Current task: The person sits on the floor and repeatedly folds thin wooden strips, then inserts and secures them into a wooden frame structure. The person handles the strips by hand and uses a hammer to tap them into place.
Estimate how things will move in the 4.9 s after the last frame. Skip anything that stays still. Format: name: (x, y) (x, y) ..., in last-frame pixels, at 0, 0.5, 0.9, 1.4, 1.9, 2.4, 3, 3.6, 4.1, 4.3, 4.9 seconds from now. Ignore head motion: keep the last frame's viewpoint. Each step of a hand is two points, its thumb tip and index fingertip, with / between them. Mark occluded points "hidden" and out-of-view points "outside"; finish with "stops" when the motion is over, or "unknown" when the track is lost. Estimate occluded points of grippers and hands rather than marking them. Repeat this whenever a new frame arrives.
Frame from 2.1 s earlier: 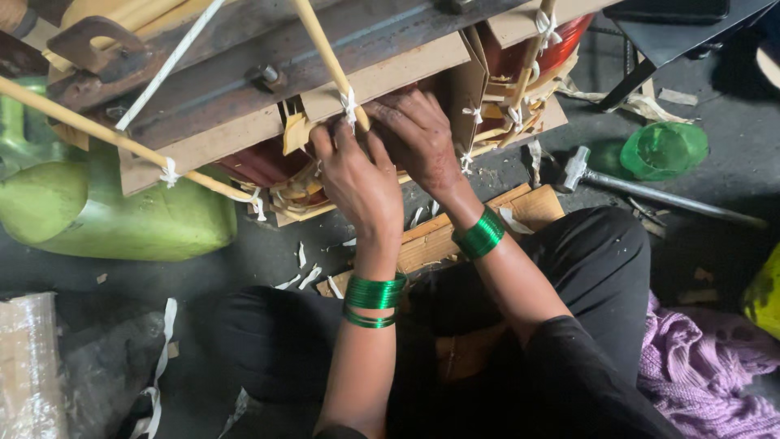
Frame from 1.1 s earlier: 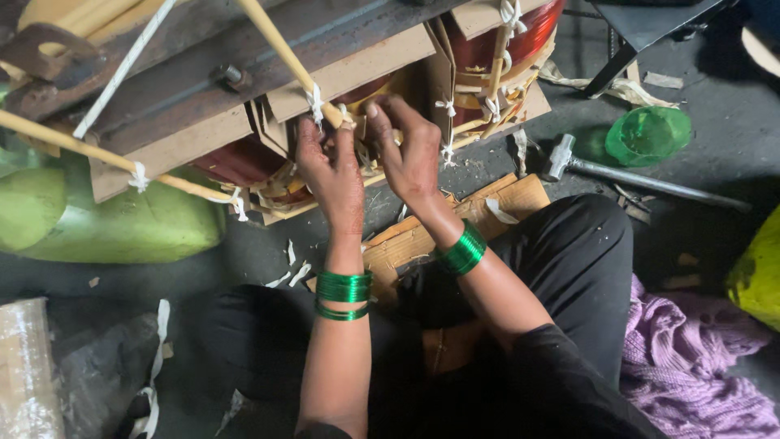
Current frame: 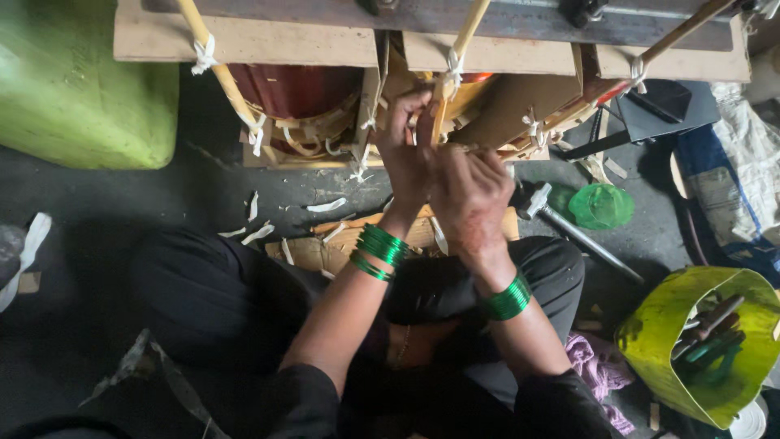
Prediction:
short tan paper strip: (439, 116) (384, 125) (391, 97) (394, 90) (430, 90) (439, 103) (400, 86) (403, 86) (434, 96) (451, 103) (415, 104)
left hand: (432, 106)/(428, 95) (415, 106)/(421, 99) (412, 102)/(427, 104) (432, 112)/(420, 89) (429, 96)/(410, 79) (438, 120)/(425, 85) (418, 91)/(428, 106) (397, 99)/(412, 92) (418, 96)/(426, 104) (428, 92)/(430, 90) (416, 114)/(425, 119)
right hand: (441, 169)/(439, 158) (414, 144)/(434, 141) (422, 96)/(450, 65) (434, 97)/(450, 80) (438, 111)/(450, 81) (446, 141)/(458, 149) (524, 173)/(530, 165) (471, 145)/(474, 123) (441, 109)/(450, 89) (449, 116)/(455, 97) (463, 171)/(469, 153)

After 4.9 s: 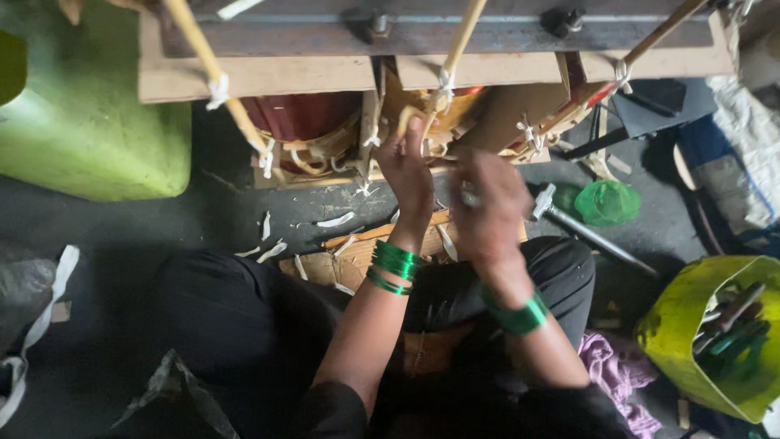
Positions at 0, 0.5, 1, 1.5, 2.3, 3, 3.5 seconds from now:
short tan paper strip: (411, 118) (393, 116) (384, 110) (429, 115) (463, 96) (471, 84) (472, 99)
left hand: (412, 127)/(421, 131) (396, 119)/(383, 124) (395, 121)/(393, 136) (422, 121)/(429, 125) (449, 128)/(454, 110) (458, 140)/(448, 112) (446, 119)/(455, 120)
right hand: (459, 180)/(463, 163) (590, 201)/(625, 190) (590, 216)/(601, 200) (441, 183)/(434, 167) (464, 136)/(439, 129) (450, 139)/(429, 123) (497, 159)/(475, 144)

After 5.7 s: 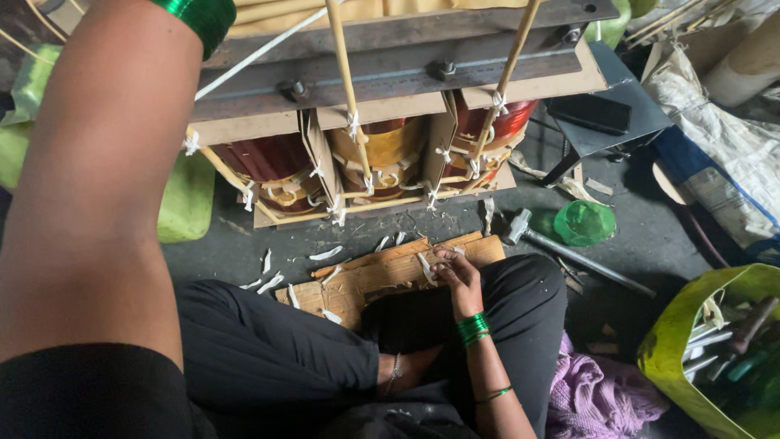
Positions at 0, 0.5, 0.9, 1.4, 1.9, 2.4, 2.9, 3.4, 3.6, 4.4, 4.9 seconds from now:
long folded tan paper strip: hidden hidden hidden (440, 309) (477, 329) (512, 334) (507, 330) (523, 334) (527, 341) (519, 346) (508, 345)
curled tan paper strip piece: hidden hidden hidden (316, 279) (389, 315) (399, 315) (404, 324) (352, 283) stops
right hand: (440, 267)/(437, 253) (441, 265)/(437, 253) (441, 264)/(441, 247) (453, 323)/(451, 296) (546, 346)/(543, 344) (596, 357)/(602, 358) (586, 352)/(583, 359) (592, 355)/(591, 359) (586, 352)/(590, 359) (593, 391)/(591, 383) (580, 391)/(575, 381)

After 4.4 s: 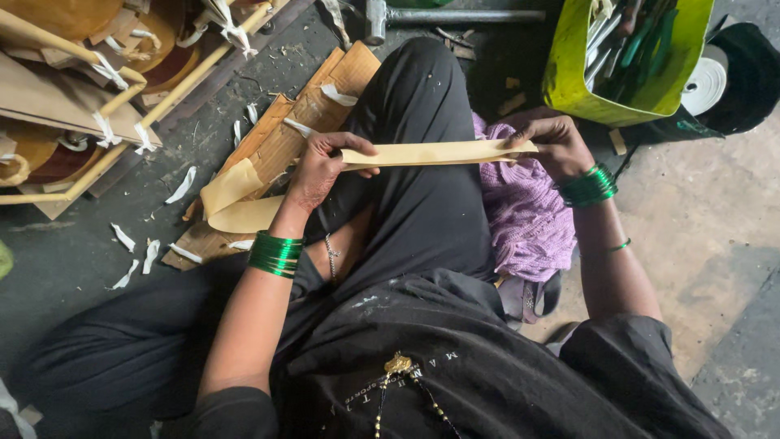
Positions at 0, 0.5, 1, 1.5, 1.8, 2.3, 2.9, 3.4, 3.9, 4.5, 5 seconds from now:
long folded tan paper strip: (436, 152) (426, 158) (425, 160) (433, 167) (312, 145) (320, 181) (274, 188) (324, 157) (347, 91) outside outside
left hand: (357, 157)/(370, 153) (352, 166)/(364, 164) (366, 170)/(373, 168) (379, 177)/(392, 175) (273, 220)/(277, 204) (231, 255)/(273, 234) (219, 189)/(225, 180) (284, 89)/(286, 55) (311, 40)/(287, 0) outside outside
right hand: (517, 152)/(513, 146) (506, 157)/(499, 151) (493, 146)/(490, 135) (488, 131)/(487, 130) outside outside outside (357, 96)/(305, 50) (333, 23)/outside outside outside

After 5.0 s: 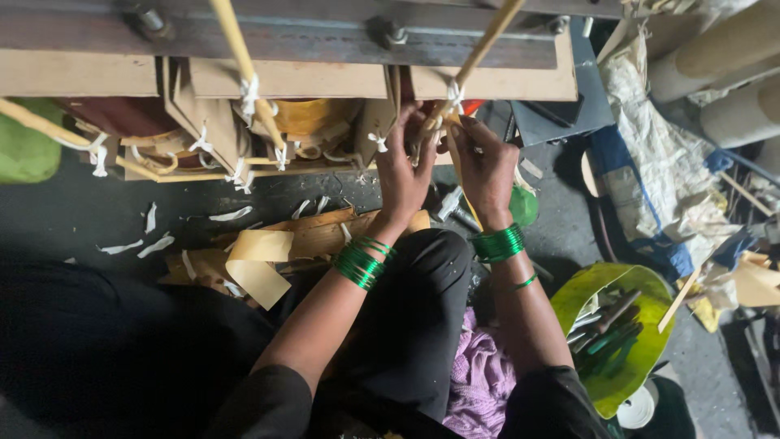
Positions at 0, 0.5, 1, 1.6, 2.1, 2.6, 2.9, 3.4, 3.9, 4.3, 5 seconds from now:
long folded tan paper strip: (451, 128) (457, 132) (441, 130) (459, 152) (491, 182) (442, 156) (397, 162) (423, 103) (476, 153) (472, 155) (474, 162)
left hand: (431, 132)/(413, 103) (422, 132)/(418, 120) (429, 140)/(428, 125) (444, 136)/(431, 127) (421, 143)/(430, 136) (430, 135)/(428, 125) (431, 133)/(427, 117) (435, 120)/(437, 109) (436, 119)/(433, 118) stops
right hand: (455, 132)/(457, 118) (445, 141)/(447, 131) (462, 137)/(454, 120) (468, 171)/(470, 168) (413, 135)/(421, 135) (450, 132)/(462, 113) (431, 112)/(450, 109) (451, 135)/(462, 95) (493, 188)/(498, 180) (479, 197)/(490, 193) (497, 209)/(499, 209)

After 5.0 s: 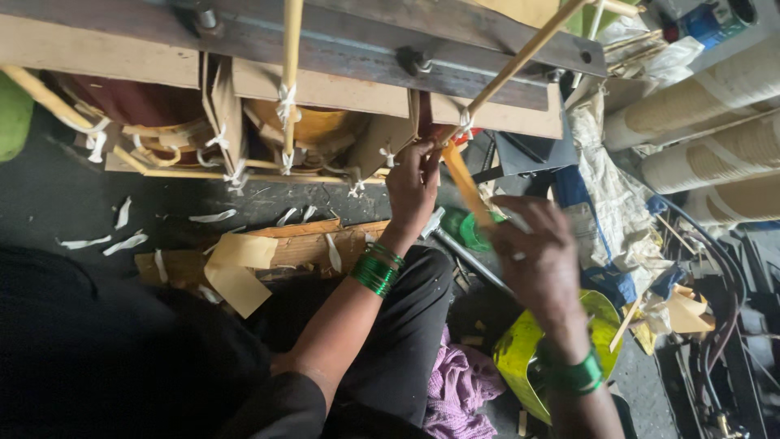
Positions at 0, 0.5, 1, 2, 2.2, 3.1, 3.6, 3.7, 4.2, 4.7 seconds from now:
long folded tan paper strip: (467, 185) (417, 160) (405, 157) (422, 113) (424, 118) (450, 145) (469, 148) (470, 148) (434, 139) (415, 144)
left hand: (438, 152)/(430, 144) (430, 186)/(438, 174) (422, 150)/(420, 139) (435, 139)/(430, 134) (438, 150)/(423, 134) (439, 146)/(434, 132) (437, 144)/(434, 135) (438, 144)/(434, 136) (437, 160)/(434, 155) (431, 143)/(430, 134)
right hand: (488, 229)/(490, 229) (382, 190)/(392, 184) (431, 131)/(451, 122) (440, 149)/(454, 125) (441, 150)/(453, 126) (458, 166)/(465, 138) (465, 164)/(474, 148) (478, 164)/(485, 158) (415, 155)/(420, 157) (457, 146)/(464, 138)

